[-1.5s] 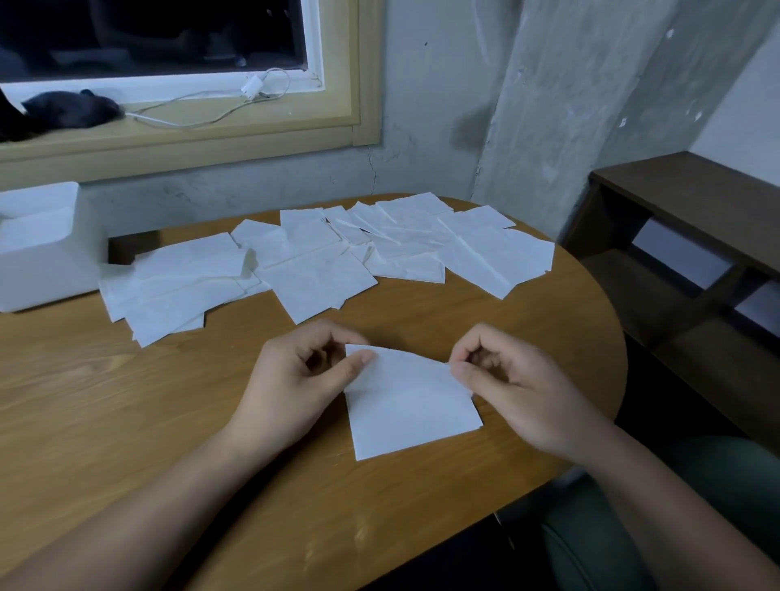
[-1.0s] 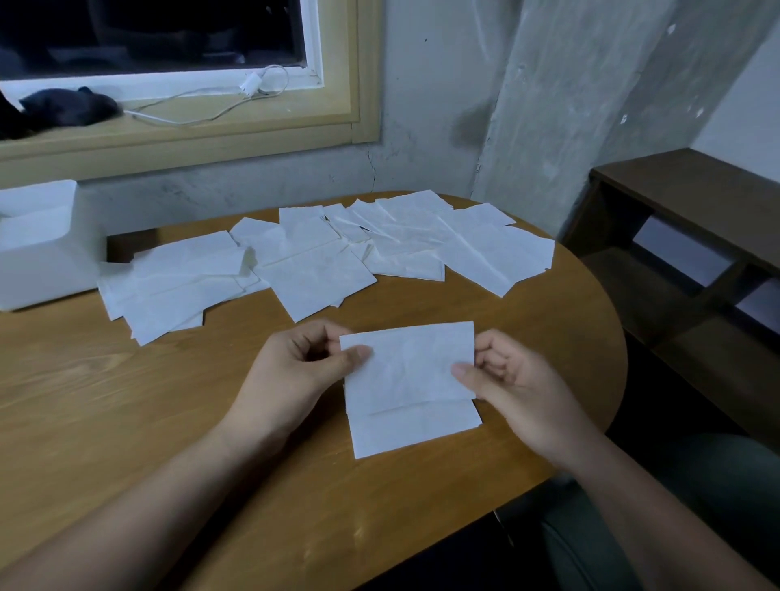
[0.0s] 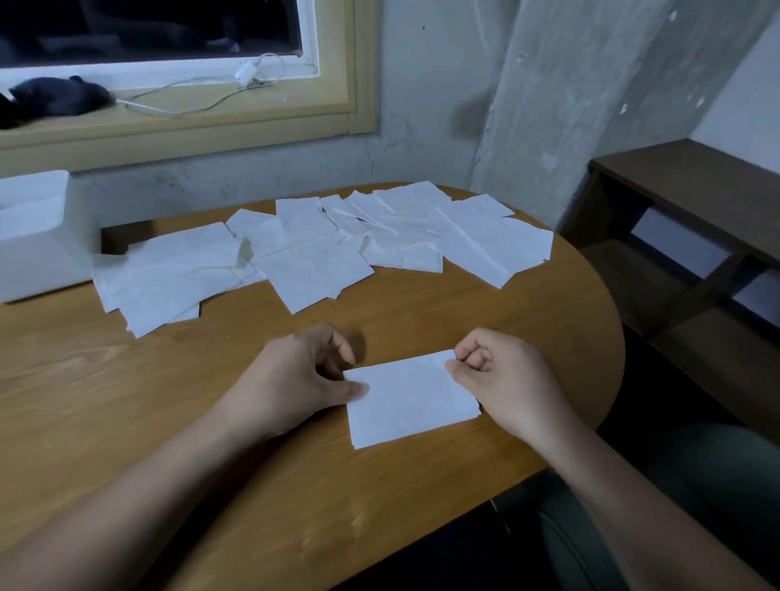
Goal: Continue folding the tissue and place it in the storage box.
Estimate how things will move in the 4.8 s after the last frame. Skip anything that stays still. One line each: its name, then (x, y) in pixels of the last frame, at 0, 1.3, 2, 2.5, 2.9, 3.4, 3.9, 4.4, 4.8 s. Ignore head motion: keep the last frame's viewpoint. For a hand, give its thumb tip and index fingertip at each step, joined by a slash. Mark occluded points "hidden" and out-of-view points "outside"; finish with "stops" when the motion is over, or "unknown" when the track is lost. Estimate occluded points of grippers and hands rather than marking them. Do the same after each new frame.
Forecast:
white tissue: (500, 245) (486, 289) (411, 351) (408, 383) (406, 396) (407, 406) stops
white tissue: (472, 253) (456, 302) (456, 309) (456, 309) (456, 309) (464, 326) (447, 311) (405, 365) (405, 365)
left hand: (366, 388)/(347, 364) (360, 366)/(351, 360) (361, 339)/(347, 348) (375, 387)/(360, 386) (372, 405)/(347, 387) (372, 366)/(334, 367) (362, 364)/(354, 346) (365, 338)/(351, 343) (359, 343)/(345, 354)
right hand: (452, 361)/(457, 361) (496, 328)/(498, 331) (455, 325)/(452, 346) (447, 363)/(456, 348) (442, 375)/(453, 348) (473, 357)/(481, 344) (479, 343)/(484, 347) (449, 354)/(446, 360) (459, 355)/(454, 348)

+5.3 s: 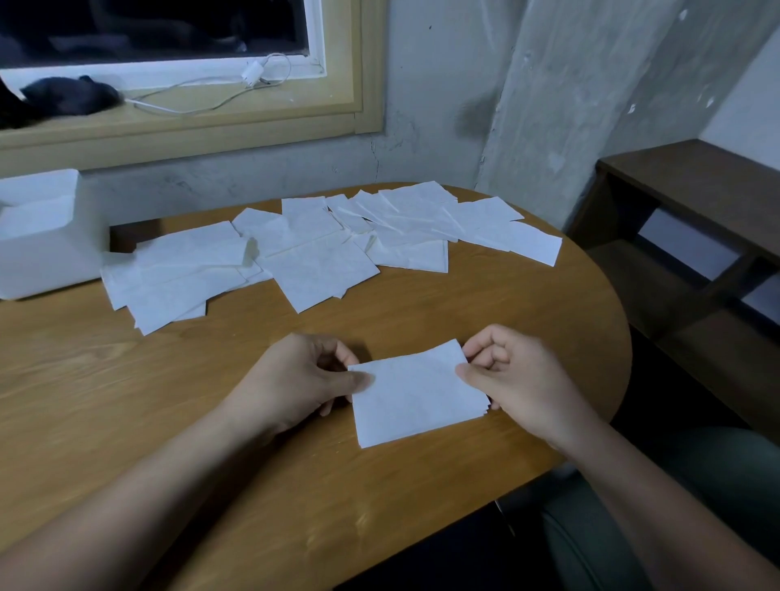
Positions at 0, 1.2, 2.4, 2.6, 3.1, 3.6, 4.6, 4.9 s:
white tissue: (534, 244) (538, 256) (418, 362) (415, 354) (413, 373) (416, 393) (415, 400) (415, 400)
white tissue: (485, 228) (485, 228) (485, 228) (485, 228) (485, 228) (485, 228) (507, 260) (503, 271)
left hand: (369, 374)/(355, 378) (359, 358)/(351, 353) (373, 360)/(377, 359) (369, 345)/(368, 351) (370, 356)/(363, 353) (368, 380)/(353, 367) (356, 357)/(346, 359) (358, 356)/(348, 358)
right hand: (461, 368)/(465, 359) (503, 275)/(523, 261) (440, 368)/(451, 373) (435, 391)/(445, 370) (465, 367)/(466, 354) (459, 384)/(467, 357) (528, 287)/(532, 283) (520, 299)/(527, 301)

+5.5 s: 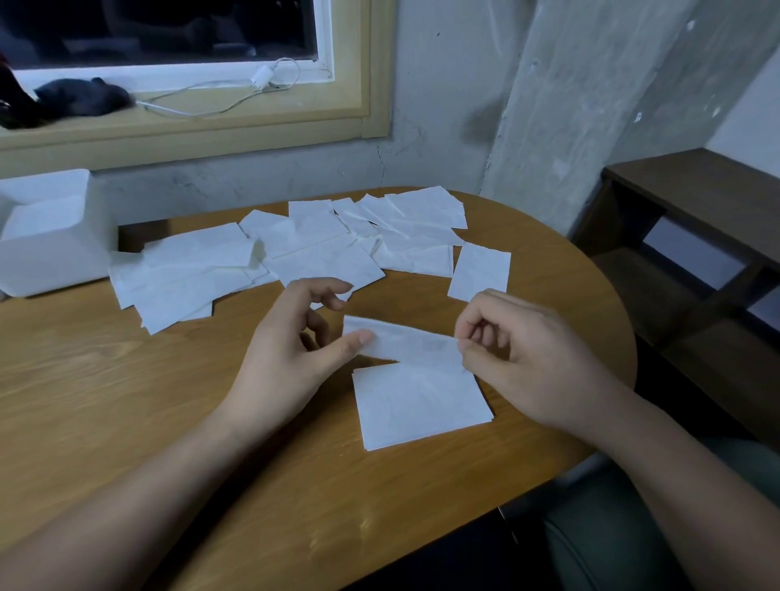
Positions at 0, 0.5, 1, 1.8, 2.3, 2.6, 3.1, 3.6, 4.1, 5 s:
white tissue: (406, 344) (400, 342) (418, 382) (420, 399) (420, 401) (420, 401) (420, 401) (420, 401) hidden hidden
white tissue: (480, 272) (480, 272) (480, 272) (480, 272) (479, 274) (478, 283) (396, 323) (400, 342) (416, 390) (420, 395)
left hand: (363, 335)/(347, 295) (356, 321)/(351, 332) (378, 383)/(355, 378) (377, 394)/(344, 368) (349, 344)/(333, 350) (351, 344)/(334, 349) (367, 339)/(352, 296) (363, 335)/(352, 332) (376, 373)/(365, 367) (329, 337)/(326, 312)
right hand: (467, 350)/(468, 354) (440, 374)/(440, 351) (465, 361)/(465, 360) (464, 360)/(474, 336) (482, 303)/(485, 296) (483, 310)/(488, 317) (444, 330)/(448, 338) (474, 312)/(455, 338) (469, 378)/(469, 366) (482, 365)/(484, 358)

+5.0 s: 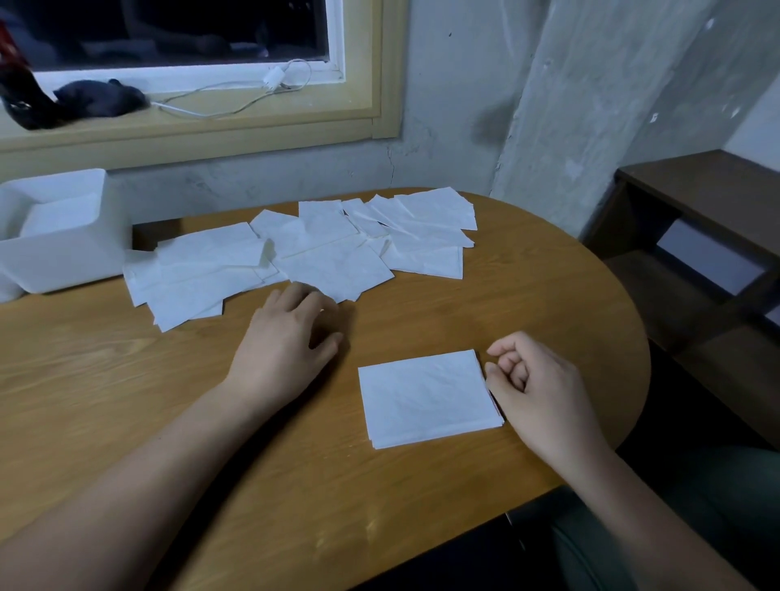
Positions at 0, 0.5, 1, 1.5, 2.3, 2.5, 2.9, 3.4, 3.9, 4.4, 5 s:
white tissue: (329, 271) (338, 295) (373, 300) (442, 324) (429, 379) (428, 390) (428, 395) (429, 396) (429, 396) (429, 396) hidden
white tissue: hidden (355, 268) (355, 268) (355, 268) (355, 268) (355, 268) (355, 268) (355, 268) (344, 296) (390, 314) (429, 379)
left hand: (338, 337)/(334, 312) (312, 330)/(318, 321) (343, 329)/(348, 308) (367, 335)/(367, 320) (370, 353)/(366, 326) (372, 368)/(365, 335) (362, 356)/(360, 329) (366, 334)/(356, 296) (332, 335)/(334, 331) (349, 314)/(351, 311) (376, 349)/(374, 336)
right hand: (491, 368)/(493, 361) (487, 368)/(492, 363) (491, 359)/(497, 343) (474, 327)/(470, 329) (483, 367)/(477, 370) (478, 376)/(482, 371) (473, 381)/(488, 360) (495, 358)/(497, 358) (491, 362)/(493, 361) (460, 350)/(479, 300) (470, 344)/(471, 342)

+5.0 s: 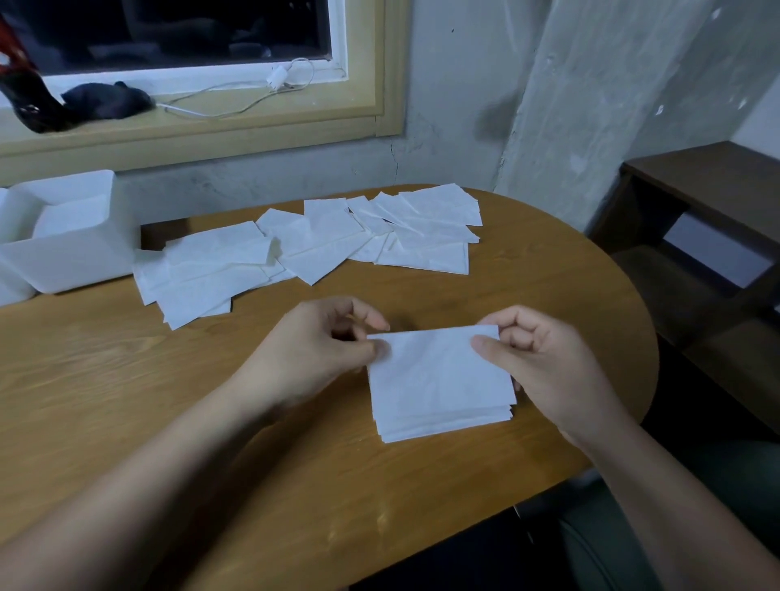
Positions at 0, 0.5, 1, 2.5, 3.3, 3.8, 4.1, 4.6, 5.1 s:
white tissue: (439, 372) (438, 390) (439, 392) hidden hidden hidden hidden hidden hidden
stack of white tissues: (442, 422) (442, 422) (442, 422) (259, 265) (246, 271) (248, 273) (253, 276) (206, 263) (54, 188)
left hand: (384, 344)/(382, 332) (390, 366)/(380, 349) (381, 345)/(372, 349) (260, 284)/(247, 275) (257, 294)/(242, 270) (216, 251)/(218, 291) (213, 249)/(212, 292) (244, 264)/(232, 246) (68, 177)/(55, 187)
right hand: (478, 338)/(479, 336) (470, 358)/(478, 341) (494, 345)/(494, 345) (331, 272)/(338, 255) (300, 286)/(303, 261) (295, 290)/(312, 272) (293, 287)/(313, 273) (260, 265)/(294, 265) (133, 204)/(144, 199)

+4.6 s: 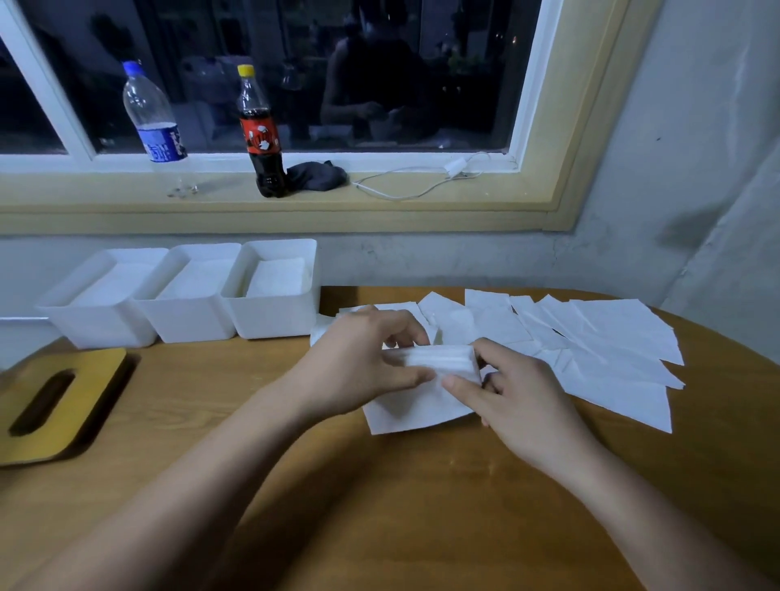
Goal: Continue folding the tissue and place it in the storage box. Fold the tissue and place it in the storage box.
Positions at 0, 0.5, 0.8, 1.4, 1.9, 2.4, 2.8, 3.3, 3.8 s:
stack of white tissues: (420, 386) (318, 288) (277, 252) (269, 267) (272, 275) (279, 273) stops
left hand: (432, 373)/(422, 351) (310, 265)/(296, 270) (265, 240)/(257, 252) (263, 263)/(243, 267) (273, 296)/(271, 269) (295, 261)/(296, 245) (377, 366)/(378, 352) (391, 377)/(384, 381) (400, 402)/(391, 381)
right hand: (447, 378)/(480, 385) (350, 295)/(356, 289) (307, 243)/(315, 246) (293, 257)/(301, 248) (269, 283)/(283, 274) (322, 271)/(321, 260) (446, 359)/(440, 353) (445, 412)/(438, 402) (444, 403)/(442, 381)

